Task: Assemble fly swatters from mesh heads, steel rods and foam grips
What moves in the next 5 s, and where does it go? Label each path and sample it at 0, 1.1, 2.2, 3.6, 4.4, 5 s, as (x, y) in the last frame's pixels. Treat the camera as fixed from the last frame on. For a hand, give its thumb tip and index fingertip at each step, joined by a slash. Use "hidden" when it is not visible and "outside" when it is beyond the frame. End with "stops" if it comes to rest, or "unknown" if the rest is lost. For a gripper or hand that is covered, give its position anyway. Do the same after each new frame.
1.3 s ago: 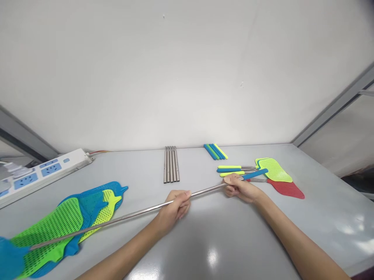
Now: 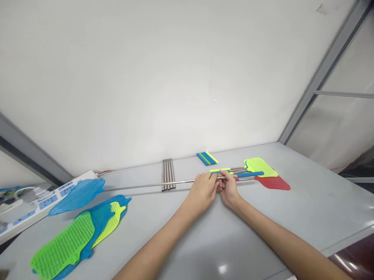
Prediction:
blue fly swatter with telescopic steel rod: (161, 184) (158, 203) (154, 203) (150, 200) (149, 197) (148, 195)
left hand: (218, 184)/(219, 182) (220, 185)/(221, 187) (219, 181)/(216, 192) (211, 182)/(202, 193) (208, 181)/(196, 191) (205, 180)/(194, 190)
right hand: (220, 171)/(224, 182) (232, 167)/(237, 176) (235, 165)/(240, 174) (239, 163)/(242, 173) (242, 162)/(245, 172) (245, 161)/(250, 170)

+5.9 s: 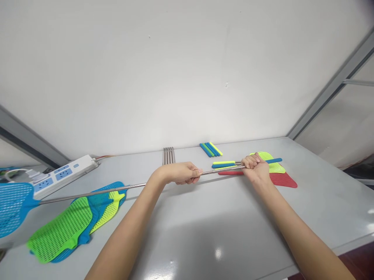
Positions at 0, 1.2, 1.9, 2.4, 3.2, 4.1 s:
blue fly swatter with telescopic steel rod: (146, 184) (142, 177) (139, 177) (139, 174) (146, 171) (148, 180)
left hand: (207, 172)/(193, 183) (195, 171)/(184, 182) (194, 169)/(184, 179) (192, 168)/(182, 179) (183, 171)/(174, 177) (204, 174)/(195, 183)
right hand: (255, 154)/(259, 163) (251, 155)/(256, 162) (251, 151)/(252, 157) (252, 150)/(252, 155) (258, 153)/(266, 156) (252, 158)/(258, 165)

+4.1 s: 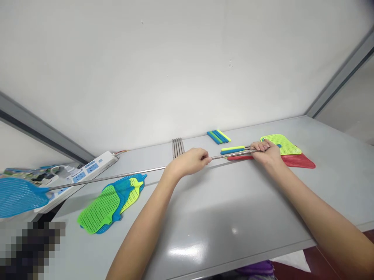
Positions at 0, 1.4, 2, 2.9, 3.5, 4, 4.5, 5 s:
blue fly swatter with telescopic steel rod: (161, 168) (155, 164) (154, 165) (152, 166) (152, 167) (152, 167) (154, 170) (160, 173)
left hand: (212, 159)/(205, 168) (207, 157)/(205, 166) (205, 156)/(203, 166) (204, 159)/(205, 165) (203, 162)/(206, 168) (203, 164)/(206, 168) (206, 166)/(208, 170) (214, 158)/(216, 167)
right hand: (263, 141)/(270, 147) (263, 143)/(266, 153) (260, 143)/(265, 153) (258, 146)/(263, 155) (255, 147)/(261, 156) (254, 147)/(260, 157) (254, 148)/(260, 157) (265, 140)/(270, 149)

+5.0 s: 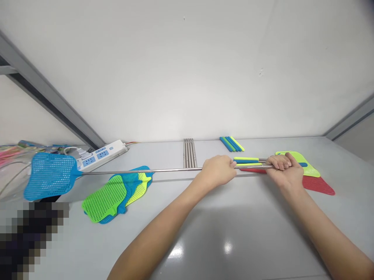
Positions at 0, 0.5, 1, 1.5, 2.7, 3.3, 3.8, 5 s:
blue fly swatter with telescopic steel rod: (171, 170) (167, 162) (167, 170) (164, 169) (161, 166) (162, 177) (162, 171) (159, 162)
left hand: (232, 165)/(232, 175) (230, 160)/(226, 170) (233, 164)/(229, 174) (228, 166)/(219, 175) (223, 166)/(216, 174) (230, 170)/(224, 178) (232, 167)/(222, 177) (238, 170)/(231, 175)
right hand: (285, 156)/(289, 166) (285, 157)/(288, 164) (286, 156)/(289, 164) (279, 158)/(282, 169) (268, 161)/(274, 173) (270, 159)/(276, 170) (271, 157)/(277, 167) (262, 164)/(272, 169)

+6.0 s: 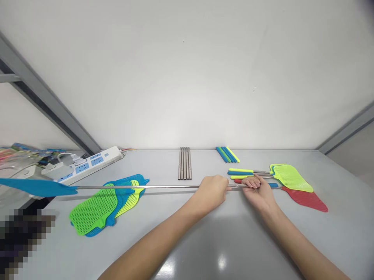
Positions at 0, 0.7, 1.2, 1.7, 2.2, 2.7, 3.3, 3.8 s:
blue fly swatter with telescopic steel rod: (157, 187) (156, 188) (155, 178) (149, 182) (150, 186) (146, 198) (145, 198) (142, 202)
left hand: (229, 188)/(223, 194) (227, 185)/(221, 191) (222, 181)/(215, 187) (210, 187)/(206, 191) (212, 192)/(207, 195) (217, 197)/(212, 202) stops
right hand: (252, 175)/(260, 184) (250, 171)/(257, 179) (248, 171)/(255, 178) (242, 177)/(247, 186) (243, 182)/(248, 194) (241, 184)/(247, 198) (239, 182)/(243, 195) (239, 182)/(241, 196)

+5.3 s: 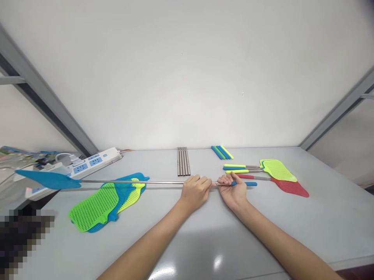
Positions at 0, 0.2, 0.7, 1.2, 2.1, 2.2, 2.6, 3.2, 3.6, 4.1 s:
blue fly swatter with telescopic steel rod: (146, 182) (145, 185) (146, 186) (146, 186) (148, 186) (146, 187) (147, 192) (150, 189) (148, 189) (142, 192)
left hand: (211, 184)/(209, 187) (212, 184)/(208, 187) (210, 184)/(206, 189) (213, 186)/(205, 188) (210, 187)/(209, 192) (212, 188)/(210, 193) (214, 190)/(211, 194) (209, 188)/(218, 182) (212, 187)/(213, 187) (212, 190)/(213, 193)
right hand: (230, 172)/(234, 182) (231, 171)/(234, 182) (230, 171)/(232, 182) (235, 172)/(240, 179) (240, 176)/(244, 187) (239, 176)/(244, 187) (236, 175)/(242, 187) (243, 172)/(247, 182) (240, 173)/(245, 183) (239, 176)/(243, 187)

